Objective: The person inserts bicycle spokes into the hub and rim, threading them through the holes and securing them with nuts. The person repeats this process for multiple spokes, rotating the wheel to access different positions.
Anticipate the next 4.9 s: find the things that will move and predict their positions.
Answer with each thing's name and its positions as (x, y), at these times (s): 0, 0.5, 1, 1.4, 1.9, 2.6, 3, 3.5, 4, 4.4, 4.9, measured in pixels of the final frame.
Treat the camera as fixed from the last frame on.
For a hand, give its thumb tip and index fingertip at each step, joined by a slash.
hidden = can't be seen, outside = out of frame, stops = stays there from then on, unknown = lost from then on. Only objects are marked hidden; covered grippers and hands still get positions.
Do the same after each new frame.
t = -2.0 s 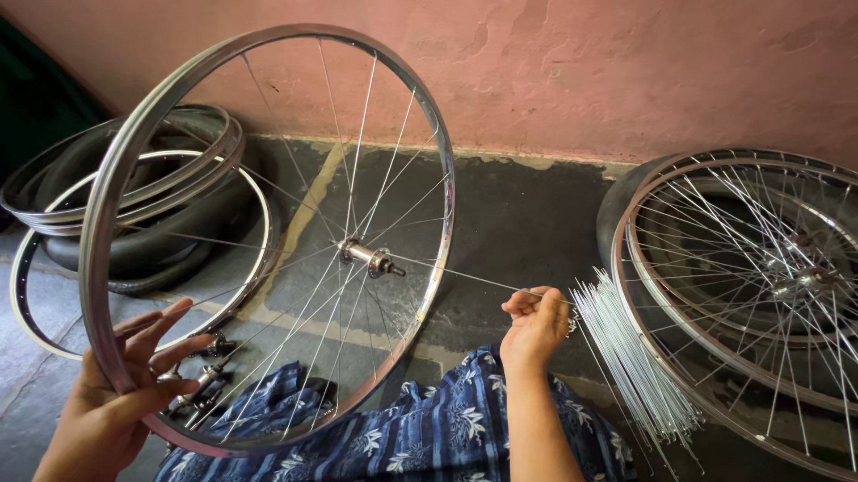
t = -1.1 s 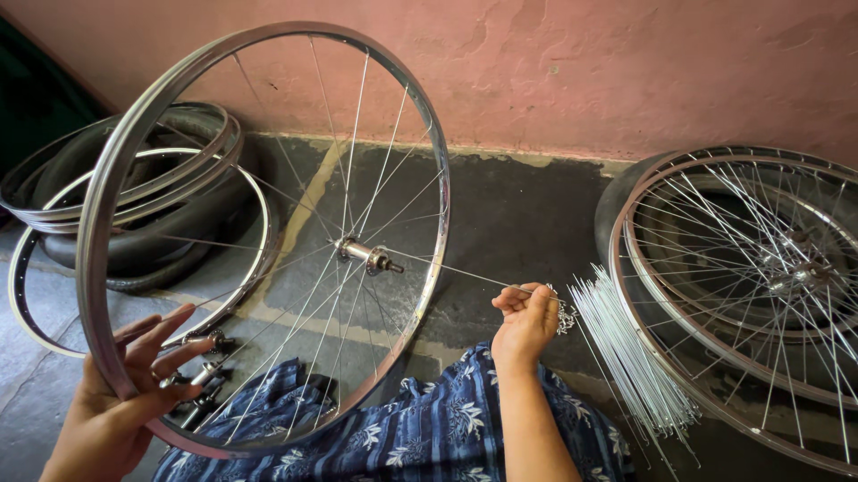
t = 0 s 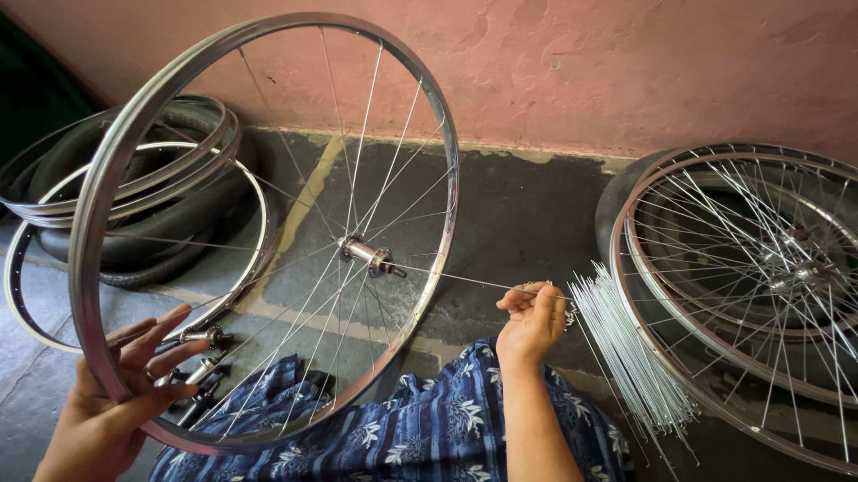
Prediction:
partly laced bicycle wheel: (312, 238) (316, 239) (322, 242) (334, 253) (342, 256) (338, 259) (313, 266) (293, 270) (301, 271) (315, 268) (336, 250)
thin metal spoke: (459, 277) (462, 274) (430, 270) (373, 255) (372, 263) (289, 265) (245, 307) (227, 350) (256, 361) (294, 342) (322, 319)
left hand: (167, 394)/(152, 321) (168, 398)/(152, 320) (183, 399)/(163, 328) (218, 435)/(199, 364) (220, 330)/(264, 310) (198, 237)/(208, 240) (184, 292)/(176, 286) (13, 414)/(171, 360) (209, 438)/(195, 374) (222, 459)/(233, 428) (241, 446)/(251, 401)
right hand: (553, 291)/(536, 288) (555, 290)/(539, 288) (511, 290)/(496, 288) (430, 267)/(431, 257) (385, 284)/(410, 258) (379, 287)/(404, 254) (373, 284)/(396, 253) (369, 289)/(380, 257) (373, 294)/(360, 285) (450, 299)/(442, 279) (539, 323)/(540, 320)

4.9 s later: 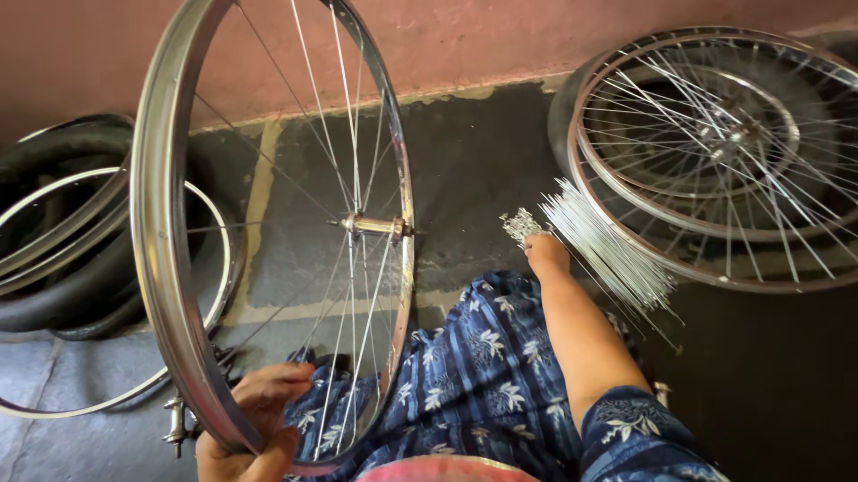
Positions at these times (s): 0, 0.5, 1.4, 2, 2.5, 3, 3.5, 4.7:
partly laced bicycle wheel: (322, 225) (321, 220) (352, 258) (339, 267) (339, 262) (333, 273) (337, 271) (326, 281)
small spoke nut: hidden hidden hidden hidden hidden hidden (426, 411) (404, 404)
left hand: (291, 432)/(289, 388) (308, 428)/(306, 391) (438, 404)/(421, 376) (384, 401)/(416, 375) (427, 381)/(432, 361) (416, 399)/(421, 386) (413, 370)/(422, 360) (411, 357)/(417, 349)
right hand: (524, 248)/(524, 245) (517, 228)/(516, 227) outside outside/(431, 475) outside/(429, 481) (474, 446)/(472, 441) (442, 417)/(434, 416) (419, 402)/(404, 408)

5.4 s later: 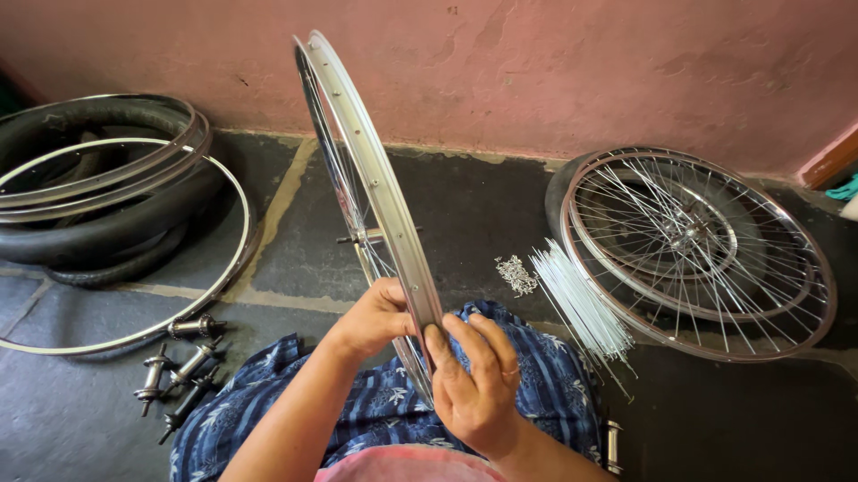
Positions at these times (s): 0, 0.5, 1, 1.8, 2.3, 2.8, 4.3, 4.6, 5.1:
left hand: (420, 326)/(433, 315) (431, 320)/(442, 323) (428, 323)/(438, 317) (424, 315)/(431, 316) (430, 320)/(442, 315) (430, 337)/(435, 332) (435, 343)/(449, 345) (431, 343)/(442, 340) (427, 347)/(440, 343)
right hand: (440, 352)/(434, 330) (445, 341)/(438, 324) (437, 361)/(460, 324) (438, 341)/(437, 328) (445, 336)/(442, 325) (439, 361)/(439, 344) (419, 397)/(457, 334) (421, 398)/(449, 339) (418, 403)/(451, 338)

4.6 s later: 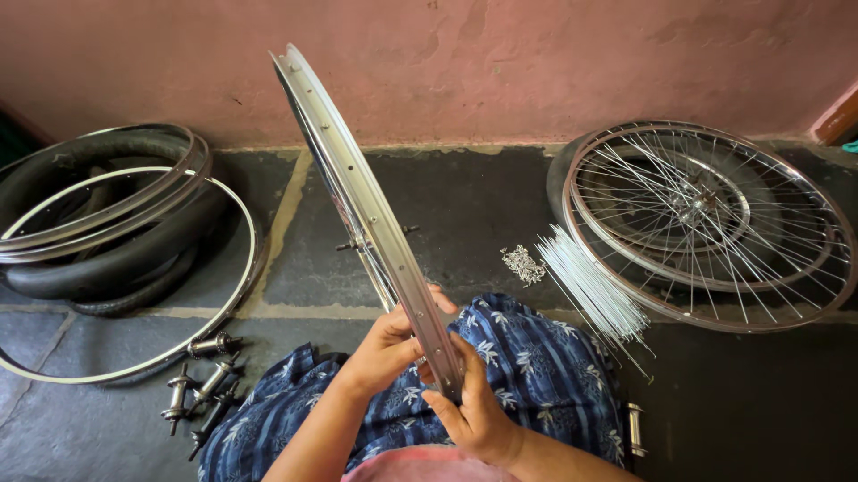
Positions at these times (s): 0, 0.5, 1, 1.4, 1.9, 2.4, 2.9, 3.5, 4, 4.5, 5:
partly laced bicycle wheel: (375, 234) (375, 235) (369, 236) (370, 236) (368, 236) (329, 225) (332, 234) (350, 236) (344, 229) (341, 212) (329, 209)
thin metal spoke: hidden hidden hidden hidden hidden hidden (581, 309) (572, 270) (563, 232) (458, 223) (446, 229)
left hand: (433, 343)/(444, 339) (429, 347)/(442, 342) (433, 349)/(445, 351) (439, 381)/(437, 371) (439, 379)/(449, 371) (361, 330)/(302, 280) (293, 385)/(270, 333) (287, 389)/(263, 331) (272, 366)/(263, 305) (246, 332)/(231, 277) (225, 332)/(207, 279)
right hand: (431, 397)/(453, 337) (427, 403)/(455, 336) (449, 385)/(446, 369) (447, 383)/(452, 376) (446, 384)/(452, 369) (364, 407)/(363, 371) (581, 310)/(586, 301) (610, 329)/(610, 329) (561, 277)/(570, 256) (536, 235)/(518, 233) (528, 236)/(511, 236)

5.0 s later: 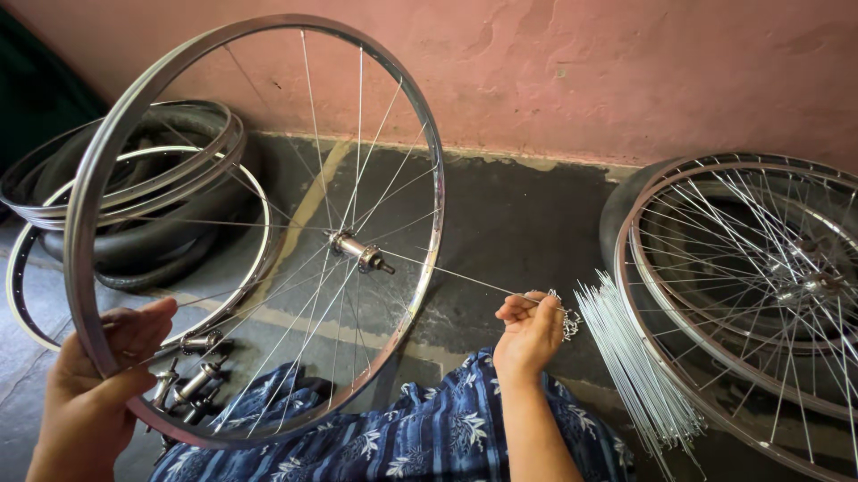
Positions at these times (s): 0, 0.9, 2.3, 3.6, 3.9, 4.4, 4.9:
partly laced bicycle wheel: (308, 238) (305, 242) (316, 238) (325, 255) (325, 256) (323, 260) (330, 272)
thin metal spoke: (453, 273) (451, 285) (453, 286) (422, 275) (374, 252) (354, 268) (285, 281)
left hand: (149, 381)/(137, 317) (152, 384)/(138, 322) (130, 363)/(124, 301) (165, 407)/(156, 344) (198, 422)/(188, 357) (223, 315)/(249, 293) (191, 269)/(204, 261)
right hand: (554, 300)/(533, 295) (544, 305)/(526, 301) (554, 306)/(533, 302) (508, 301)/(491, 298) (437, 270)/(432, 266) (377, 272)/(395, 257) (381, 278)/(412, 255)

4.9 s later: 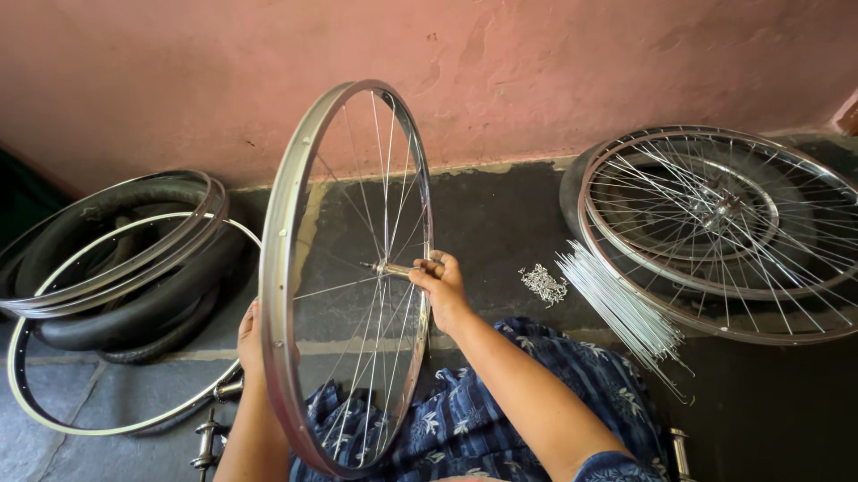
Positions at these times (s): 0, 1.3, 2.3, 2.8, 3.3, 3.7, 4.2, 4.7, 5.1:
partly laced bicycle wheel: (369, 273) (343, 275) (341, 273) (356, 273) (365, 273) (351, 263) (355, 248) (359, 257) (380, 265)
thin metal spoke: (335, 287) (309, 261) (321, 323) hidden hidden hidden hidden hidden hidden
left hand: (259, 290)/(266, 283) (264, 251)/(270, 240) (274, 404)/(270, 362) (290, 366)/(245, 311) (286, 360)/(287, 296) (272, 381)/(271, 316) (271, 335)/(273, 272) (279, 354)/(282, 284) (337, 368)/(336, 299)
right hand: (409, 271)/(427, 249) (385, 275)/(388, 258) (387, 272)/(388, 261) (402, 269)/(395, 263) (432, 274)/(424, 254) (552, 305)/(557, 295) (544, 290)/(553, 284) (560, 280)/(560, 283) (547, 274)/(550, 265)

